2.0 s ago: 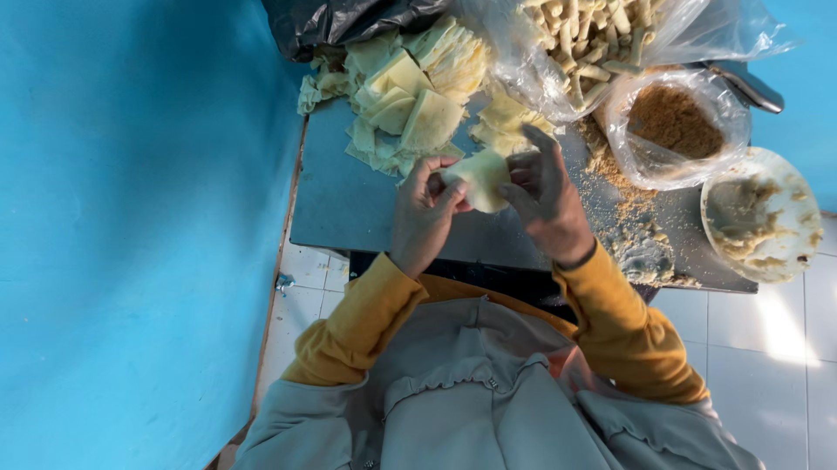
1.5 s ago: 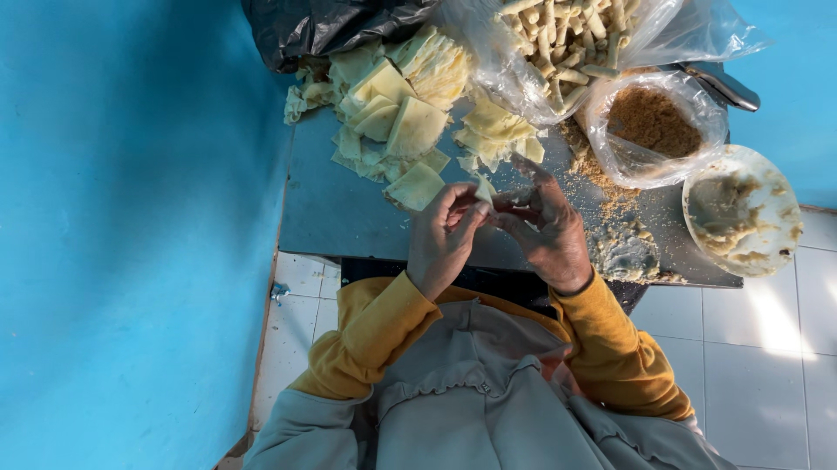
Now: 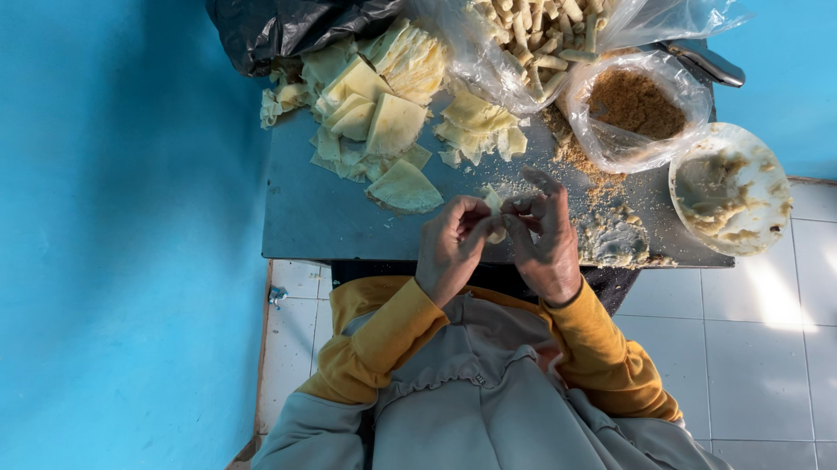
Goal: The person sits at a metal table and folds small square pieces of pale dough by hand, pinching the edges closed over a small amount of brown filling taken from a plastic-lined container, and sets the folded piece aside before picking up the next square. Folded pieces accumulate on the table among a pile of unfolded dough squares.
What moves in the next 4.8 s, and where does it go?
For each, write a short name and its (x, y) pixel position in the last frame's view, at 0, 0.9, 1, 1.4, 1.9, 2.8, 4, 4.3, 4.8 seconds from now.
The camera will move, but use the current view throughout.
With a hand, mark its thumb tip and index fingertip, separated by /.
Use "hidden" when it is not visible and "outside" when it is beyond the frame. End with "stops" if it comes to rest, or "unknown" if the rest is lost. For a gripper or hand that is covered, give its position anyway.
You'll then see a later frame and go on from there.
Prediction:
thin pale dough wrapper: (494, 209) (471, 214) (479, 225) stops
left hand: (492, 218)/(488, 211) (441, 253)/(446, 231) (451, 262)/(456, 245) (450, 269)/(456, 248) (451, 270)/(462, 249) (463, 267)/(472, 249) (455, 268)/(460, 255) (452, 268)/(456, 255) (453, 243)/(441, 228)
right hand: (512, 218)/(532, 171) (483, 257)/(477, 246) (560, 256)/(541, 237) (641, 308)/(615, 263) (611, 270)/(583, 255) (510, 216)/(495, 199) (577, 207)/(549, 198) (633, 116)/(621, 97) (624, 101)/(639, 99)

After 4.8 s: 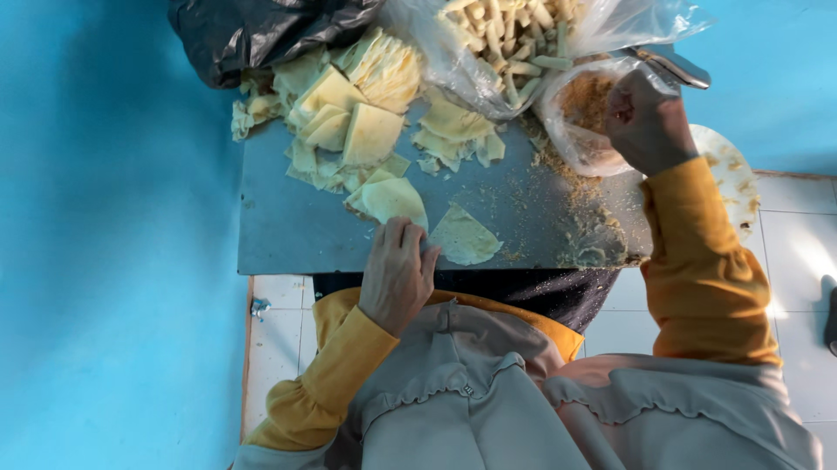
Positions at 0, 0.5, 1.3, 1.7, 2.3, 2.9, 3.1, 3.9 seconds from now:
thin pale dough wrapper: (464, 236) (464, 236) (468, 234) (463, 231) (458, 221) (462, 214) stops
left hand: (437, 251)/(424, 236) (438, 247)/(429, 241) (443, 256)/(459, 235) (452, 257)/(463, 237) (455, 254)/(459, 237) (446, 230)/(448, 223) (451, 241)/(451, 231) (448, 248)/(447, 221)
right hand: (599, 104)/(613, 102) (468, 275)/(458, 245) (501, 230)/(490, 203) (476, 264)/(476, 236) (475, 231)/(487, 194) (476, 225)/(489, 188) (481, 244)/(473, 208) (483, 238)/(476, 205)

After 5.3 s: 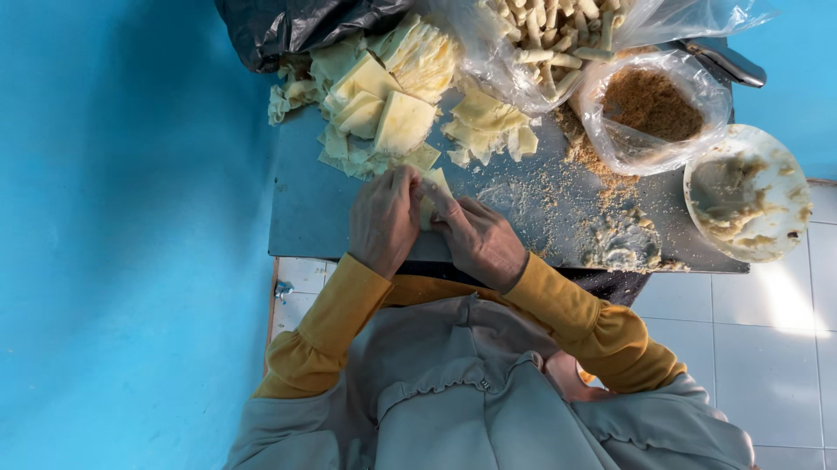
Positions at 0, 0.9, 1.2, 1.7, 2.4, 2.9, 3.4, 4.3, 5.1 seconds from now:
thin pale dough wrapper: (432, 196) (491, 226) (498, 232) (498, 232) (498, 232) (498, 232) (498, 232) (498, 232) (509, 232)
left hand: (423, 186)/(415, 180) (467, 254)/(471, 229) (466, 269)/(479, 241) (463, 269)/(478, 242) (464, 277)/(484, 248) (468, 268)/(486, 247) (464, 270)/(482, 247) (477, 252)/(463, 240) (491, 259)/(497, 241)
right hand: (438, 230)/(429, 184) (535, 254)/(520, 234) (659, 268)/(631, 227) (633, 293)/(601, 252) (526, 222)/(498, 192) (523, 260)/(496, 222) (645, 105)/(630, 101) (493, 244)/(495, 231) (539, 240)/(534, 211)

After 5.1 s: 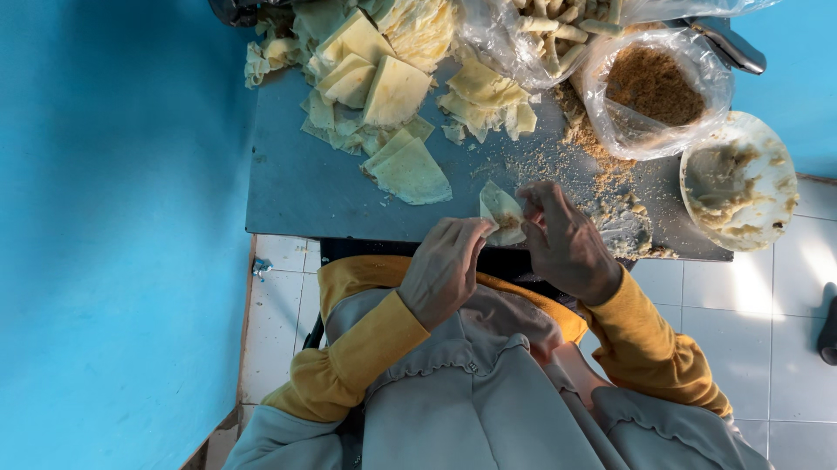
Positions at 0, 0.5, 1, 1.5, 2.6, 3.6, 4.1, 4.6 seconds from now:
thin pale dough wrapper: (501, 215) (496, 213) (494, 203) (491, 200) (493, 194) (485, 179) hidden hidden
thin pale dough wrapper: (413, 172) (413, 172) (413, 172) (413, 172) (413, 172) (413, 172) (422, 164) (490, 206)
left hand: (481, 243)/(488, 224) (484, 245)/(490, 221) (481, 233)/(487, 218) (481, 232)/(485, 213) (474, 227)/(479, 209) (491, 187)/(470, 136) (450, 199)/(444, 195) (469, 254)/(472, 231)
right hand: (531, 224)/(527, 194) (521, 221)/(505, 203) (501, 241)/(504, 217) (507, 230)/(511, 197) (505, 212)/(513, 173) (524, 199)/(494, 134) (594, 33)/outside (671, 253)/(637, 211)

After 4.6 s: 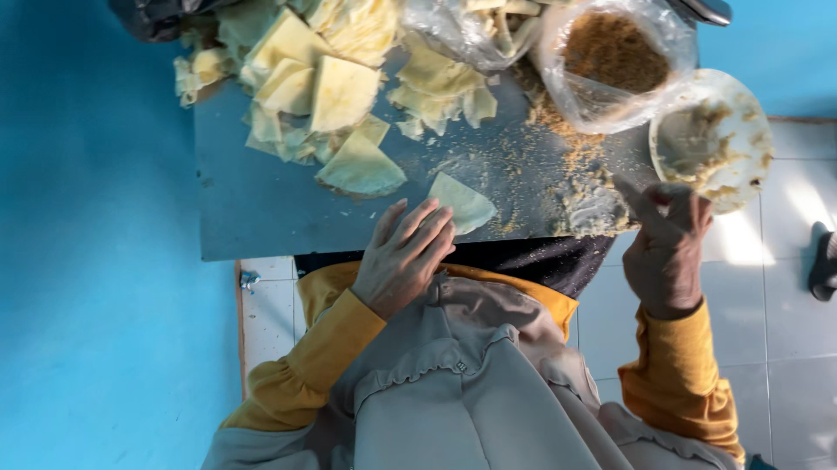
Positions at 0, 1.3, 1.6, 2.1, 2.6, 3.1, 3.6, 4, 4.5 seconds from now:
left hand: (450, 249)/(450, 226) (446, 249)/(449, 222) (448, 249)/(452, 223) (444, 250)/(454, 226) (449, 248)/(457, 225) (446, 250)/(451, 229) (441, 250)/(445, 231) (441, 250)/(442, 233) (443, 232)/(424, 219)
right hand: (654, 223)/(615, 185) (624, 270)/(592, 225) (589, 228)/(547, 220) (488, 196)/(450, 167) (489, 199)/(442, 181) (452, 242)/(439, 181) (622, 67)/(595, 77) (572, 62)/(571, 46) (536, 133)/(539, 122)

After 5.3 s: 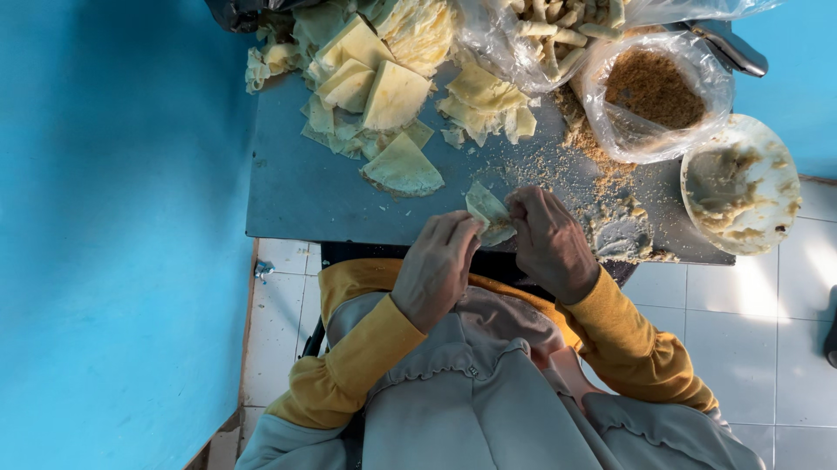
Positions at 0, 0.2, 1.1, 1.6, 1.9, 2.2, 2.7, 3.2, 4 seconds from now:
thin pale dough wrapper: (490, 215) (491, 214) (487, 217) (474, 209) (487, 216) stops
left hand: (477, 243)/(477, 224) (472, 252)/(482, 224) (457, 243)/(452, 226) (460, 243)/(457, 226) (462, 246)/(465, 228) (455, 255)/(475, 228) (460, 252)/(476, 227) (466, 247)/(477, 226) (465, 247)/(477, 226)
right hand: (521, 217)/(517, 205) (525, 216)/(519, 198) (613, 61)/(613, 53) (475, 225)/(483, 214) (514, 221)/(517, 211) (526, 216)/(529, 206) (521, 220)/(521, 204) (532, 222)/(526, 192) (535, 229)/(520, 202)

